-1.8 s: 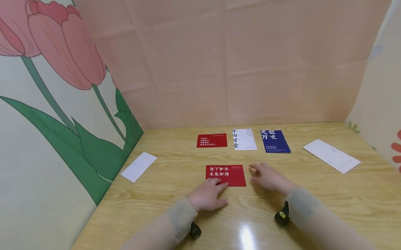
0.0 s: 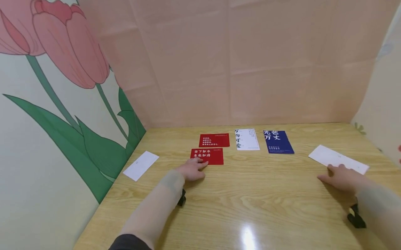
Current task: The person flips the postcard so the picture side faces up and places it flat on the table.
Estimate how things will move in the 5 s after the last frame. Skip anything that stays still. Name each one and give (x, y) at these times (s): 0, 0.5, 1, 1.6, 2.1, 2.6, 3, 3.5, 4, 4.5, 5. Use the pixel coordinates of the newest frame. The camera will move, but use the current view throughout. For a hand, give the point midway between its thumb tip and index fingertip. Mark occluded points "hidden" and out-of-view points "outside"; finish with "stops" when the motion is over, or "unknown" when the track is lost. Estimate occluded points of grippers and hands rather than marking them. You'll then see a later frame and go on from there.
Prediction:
blue-bordered postcard with white back: hidden (333, 172) (301, 182) (257, 185) (239, 189) stops

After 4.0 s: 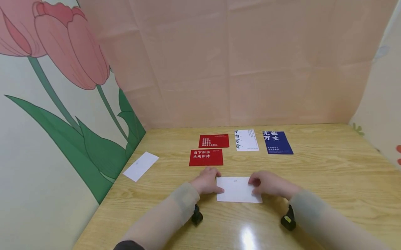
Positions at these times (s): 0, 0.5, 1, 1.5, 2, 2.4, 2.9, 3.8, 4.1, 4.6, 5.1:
blue-bordered postcard with white back: (239, 190) (238, 189) (238, 190) (239, 190) (239, 187) (239, 182) (238, 177) (239, 172) (238, 171) stops
left hand: (230, 185) (229, 185) (229, 185) (230, 185) (229, 180) (229, 174) (227, 172) (226, 172) (227, 171) (227, 169) (227, 166)
right hand: (258, 190) (260, 185) (260, 184) (260, 185) (261, 179) (261, 174) (261, 170) (264, 169) stops

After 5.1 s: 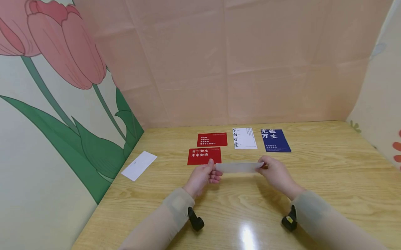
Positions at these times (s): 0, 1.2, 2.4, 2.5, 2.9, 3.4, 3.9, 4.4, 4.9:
blue-bordered postcard with white back: (238, 167) (237, 172) (237, 180) (237, 180) (238, 182) (238, 183) (238, 184) (237, 184) (235, 188)
left hand: (225, 165) (227, 171) (227, 175) (227, 175) (227, 176) (228, 179) (227, 180) (227, 180) (226, 176)
right hand: (265, 169) (267, 170) (261, 175) (261, 176) (260, 177) (259, 179) (259, 179) (247, 186) (246, 195)

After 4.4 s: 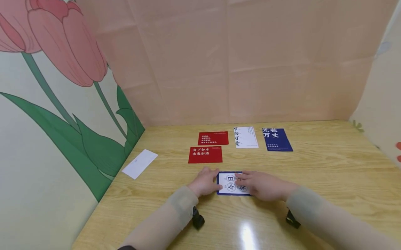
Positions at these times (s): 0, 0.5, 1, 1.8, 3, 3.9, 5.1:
blue-bordered postcard with white back: (238, 183) (236, 187) (232, 194) (253, 189) (305, 178) (319, 166) (323, 166)
teal postcard with white back: (140, 164) (140, 164) (140, 164) (140, 164) (147, 168) (198, 188) (240, 192)
left hand: (228, 179) (227, 175) (227, 169) (205, 165) (161, 177) (204, 203) (249, 209)
right hand: (249, 186) (248, 195) (242, 213) (261, 210) (313, 195) (326, 178) (273, 180)

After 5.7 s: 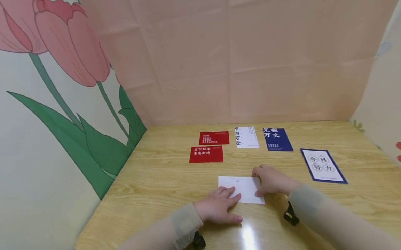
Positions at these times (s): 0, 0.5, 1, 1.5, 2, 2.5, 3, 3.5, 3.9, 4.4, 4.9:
teal postcard with white back: (241, 190) (241, 189) (240, 189) (240, 189) (240, 188) (240, 187) (238, 185) (237, 177) (237, 174) stops
left hand: (250, 207) (235, 192) (231, 185) (232, 184) (233, 184) (231, 183) (229, 176) (226, 170) (225, 170) (220, 163) (227, 170)
right hand: (260, 187) (260, 187) (261, 187) (261, 187) (261, 187) (260, 185) (260, 180) (260, 170) (260, 172) (259, 171) (262, 174)

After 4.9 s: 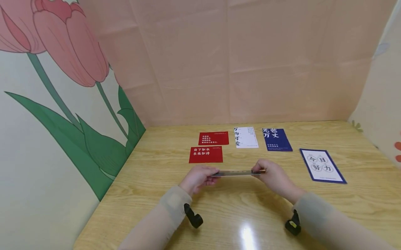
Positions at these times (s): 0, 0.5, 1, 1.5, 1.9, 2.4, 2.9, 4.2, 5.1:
teal postcard with white back: (237, 173) (236, 173) (236, 176) (236, 180) (237, 183) (238, 183) (238, 184) (238, 185) (251, 164)
left hand: (227, 170) (227, 172) (227, 173) (227, 173) (228, 176) (230, 176) (229, 179) (236, 204) (250, 179)
right hand: (262, 175) (263, 173) (259, 165) (257, 174) (258, 177) (259, 178) (258, 179) (253, 202) (264, 175)

